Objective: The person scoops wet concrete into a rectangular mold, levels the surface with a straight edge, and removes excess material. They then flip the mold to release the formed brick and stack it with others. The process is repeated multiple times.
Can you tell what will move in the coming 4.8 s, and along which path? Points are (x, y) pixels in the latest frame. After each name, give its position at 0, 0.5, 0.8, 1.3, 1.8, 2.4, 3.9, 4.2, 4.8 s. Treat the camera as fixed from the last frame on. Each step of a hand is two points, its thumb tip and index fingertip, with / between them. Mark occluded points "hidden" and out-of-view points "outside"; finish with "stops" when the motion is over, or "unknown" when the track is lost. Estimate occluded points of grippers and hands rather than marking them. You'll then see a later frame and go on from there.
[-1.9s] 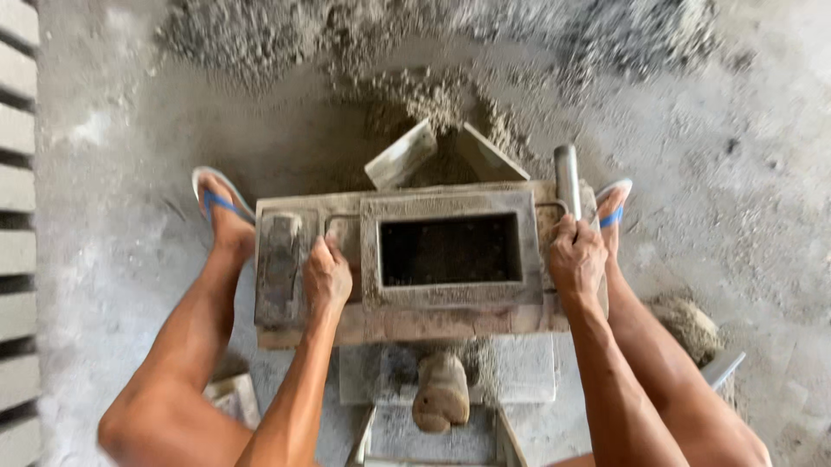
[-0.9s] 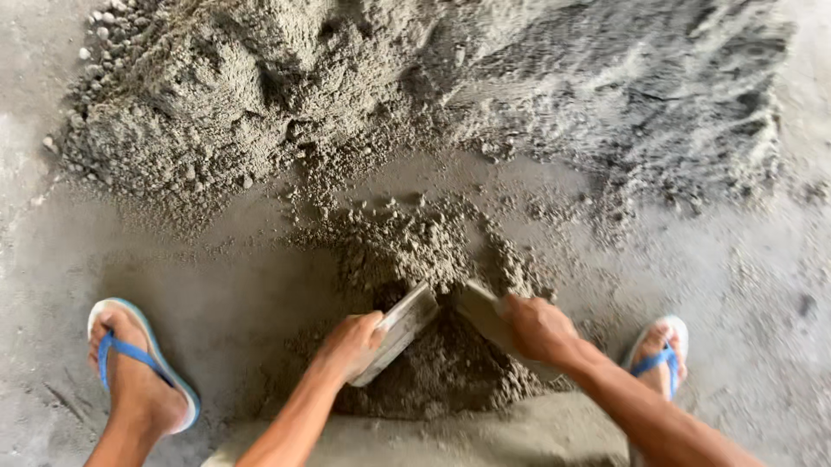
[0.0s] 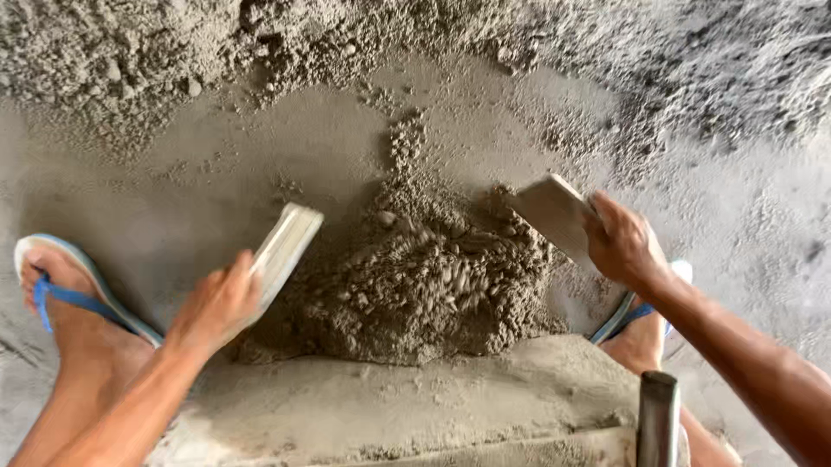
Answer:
light metal scoop plate: (280, 257) (354, 232) (360, 244) (344, 311) outside outside outside (370, 466) outside
brownish metal scoop plate: (565, 221) (479, 222) (471, 238) (570, 270) outside outside outside outside outside
left hand: (262, 289)/(257, 267) (356, 268)/(350, 264) (357, 283)/(352, 270) outside/(334, 412) outside outside outside outside outside
right hand: (575, 232)/(574, 220) (475, 247)/(473, 251) (471, 264)/(464, 268) (571, 348)/(548, 331) outside outside outside outside outside

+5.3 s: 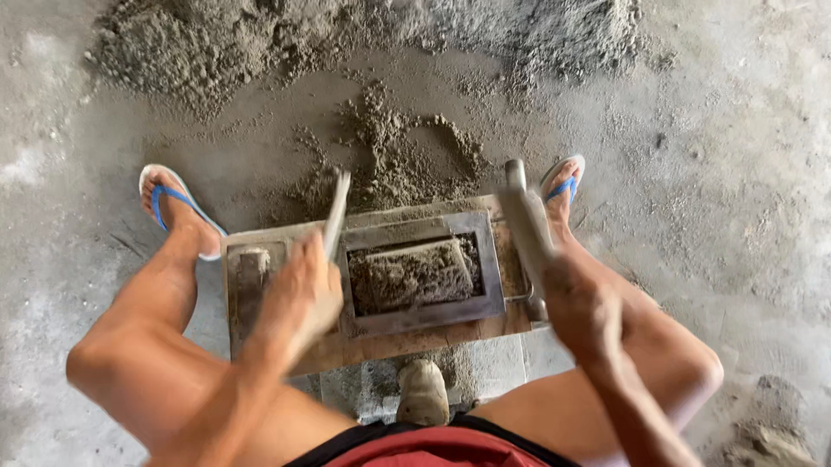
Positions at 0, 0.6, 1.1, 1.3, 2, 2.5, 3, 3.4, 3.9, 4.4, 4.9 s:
light metal scoop plate: (335, 221) (283, 250) (380, 161) stops
brownish metal scoop plate: (530, 236) (549, 253) (423, 150) stops
light wooden press block with handle: hidden hidden hidden hidden (209, 446) (75, 465) (396, 264) (441, 255) (436, 257) (420, 266) (414, 261)
steel pipe: (526, 240) (526, 240) (526, 240) (526, 240) (526, 240) (526, 240) (526, 240) (539, 228) (590, 217) (499, 331) (492, 322)
left hand: (331, 266)/(327, 237) (294, 272)/(289, 267) (360, 155)/(344, 162) (268, 161)/(277, 152) (236, 425)/(201, 435) (90, 463)/(70, 437) (433, 287)/(411, 244) (491, 283)/(464, 243) (477, 271)/(457, 246) (398, 320)/(383, 243) (397, 319)/(381, 244)
right hand: (550, 266)/(543, 270) (542, 262)/(548, 266) (472, 143)/(482, 135) (455, 128)/(465, 143) (125, 443)/(142, 439) (100, 386)/(132, 397) (541, 224)/(549, 198) (527, 230)/(546, 222) (585, 203)/(572, 224) (479, 296)/(474, 322) (484, 289)/(468, 316)

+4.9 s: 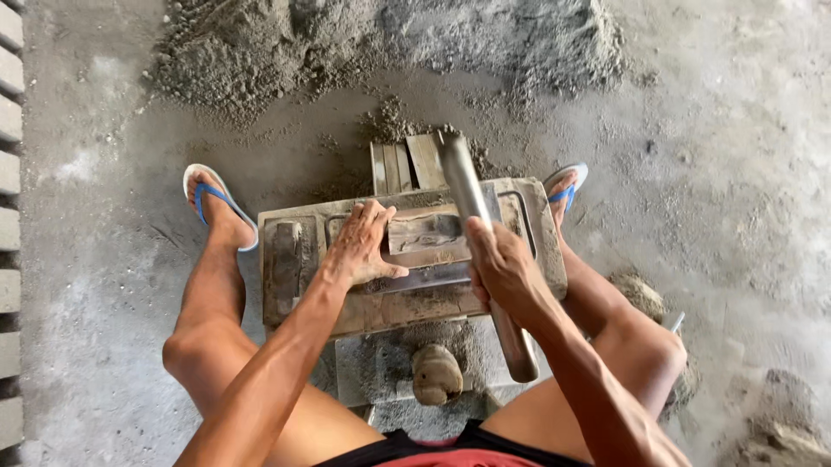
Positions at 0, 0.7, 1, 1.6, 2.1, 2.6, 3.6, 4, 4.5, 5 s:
light wooden press block with handle: (421, 233) (426, 229) (426, 233) (427, 250) (340, 234) (188, 339) hidden hidden hidden hidden
steel pipe: (487, 256) (465, 267) (486, 235) (525, 261) (545, 209) stops
flat gray metal scraper: (675, 323) (675, 323) (675, 323) (675, 323) (675, 323) (675, 323) (675, 323) (675, 323) (747, 338) (638, 371)
left hand: (405, 285)/(392, 218) (404, 285)/(392, 219) (407, 285)/(392, 219) (452, 279)/(437, 239) (370, 240)/(353, 213) (223, 347)/(174, 312) (452, 207)/(446, 181) (539, 227)/(533, 190) (795, 326)/(774, 306) (765, 316)/(731, 308)
right hand: (480, 225)/(467, 257) (458, 244)/(454, 271) (479, 237)/(466, 263) (518, 245)/(527, 264) (396, 214)/(370, 195) (224, 319)/(195, 297) (508, 205)/(499, 176) (636, 214)/(627, 206) (726, 335)/(694, 341) (617, 368)/(616, 379)

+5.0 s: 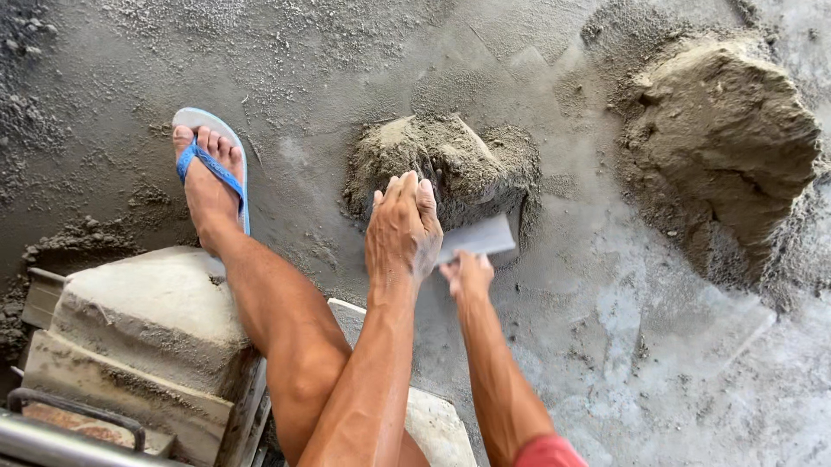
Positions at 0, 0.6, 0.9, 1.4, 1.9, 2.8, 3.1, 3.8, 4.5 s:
flat gray metal scraper: (473, 240) (510, 238) (510, 246) (497, 253) outside outside outside outside outside
left hand: (427, 186)/(414, 180) (454, 273)/(452, 255) (450, 272)/(442, 267) (487, 293)/(479, 234) outside outside outside outside outside
right hand: (455, 261)/(471, 258) (488, 253)/(504, 246) (483, 262)/(501, 251) (471, 269)/(484, 261) (159, 455)/(183, 424) outside outside outside outside

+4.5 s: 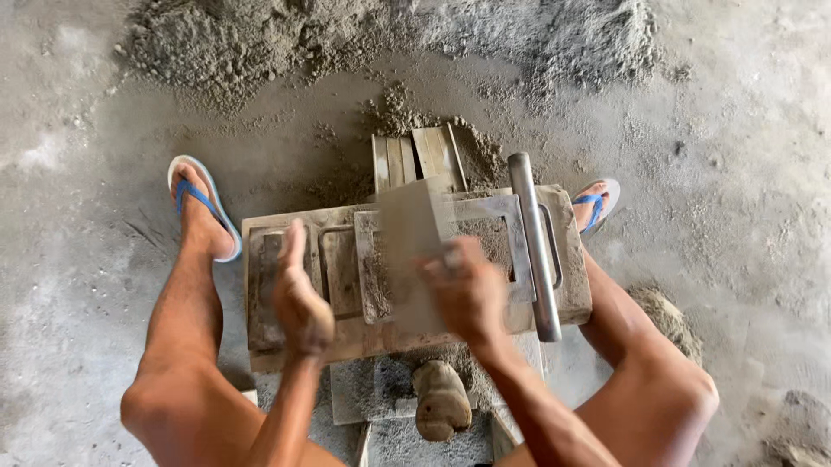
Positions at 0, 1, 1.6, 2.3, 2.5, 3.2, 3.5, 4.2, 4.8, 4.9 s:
flat gray metal scraper: (419, 257) (641, 229) (596, 382) (737, 378) (592, 321) (448, 244) (396, 281) (574, 244) (718, 355) (717, 356)
left hand: (297, 277)/(301, 233) (497, 238)/(506, 203) (775, 346)/(762, 332) (692, 271)/(694, 249) (544, 244)/(552, 214) (278, 257)/(292, 216) (291, 253)/(305, 213) (504, 205)/(510, 175) (707, 315)/(716, 296) (694, 304)/(701, 283)
right hand: (429, 269)/(451, 261) (667, 249)/(672, 249) (620, 392)/(623, 395) (793, 403)/(783, 383) (637, 337)/(630, 314) (455, 254)/(468, 234) (409, 290)/(432, 258) (606, 253)/(634, 223) (750, 358)/(764, 340) (758, 344)/(783, 328)

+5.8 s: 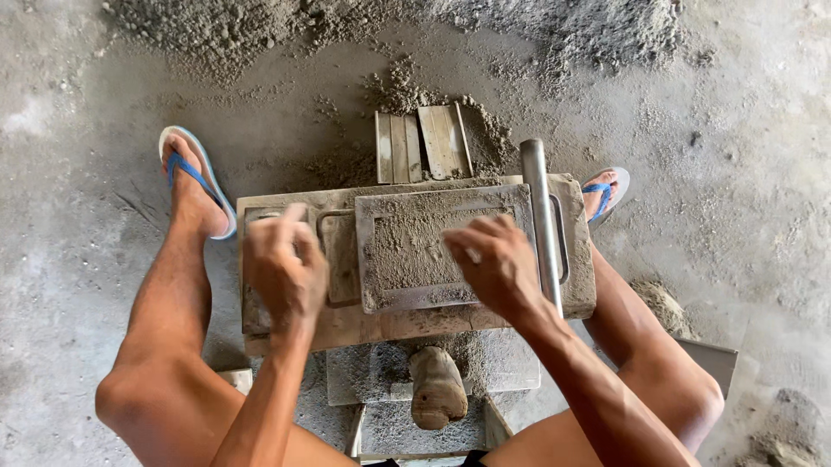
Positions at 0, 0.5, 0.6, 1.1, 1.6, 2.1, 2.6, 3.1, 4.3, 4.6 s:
steel pipe: (543, 231) (543, 231) (543, 231) (543, 240) (545, 240) (574, 272) (493, 315) (500, 270) (491, 322) (596, 292)
dark press plate with handle: (270, 270) (266, 271) (286, 260) (450, 247) (448, 245) (449, 235) (440, 259) (433, 254) (451, 249) (450, 250)
left hand: (306, 236)/(302, 220) (287, 256)/(248, 265) (310, 257)/(267, 253) (484, 276)/(461, 238) (481, 275)/(458, 237) (496, 268)/(475, 213) (434, 300)/(413, 223) (434, 308)/(409, 228) (428, 278)/(416, 221) (366, 209)/(341, 199)
right hand: (453, 247)/(446, 250) (558, 240)/(545, 253) (593, 246)/(592, 260) (576, 259)/(560, 263) (561, 280)/(563, 266) (578, 256)/(562, 258) (483, 259)/(470, 290) (481, 254)/(467, 284) (472, 285)/(470, 317) (585, 254)/(576, 268)

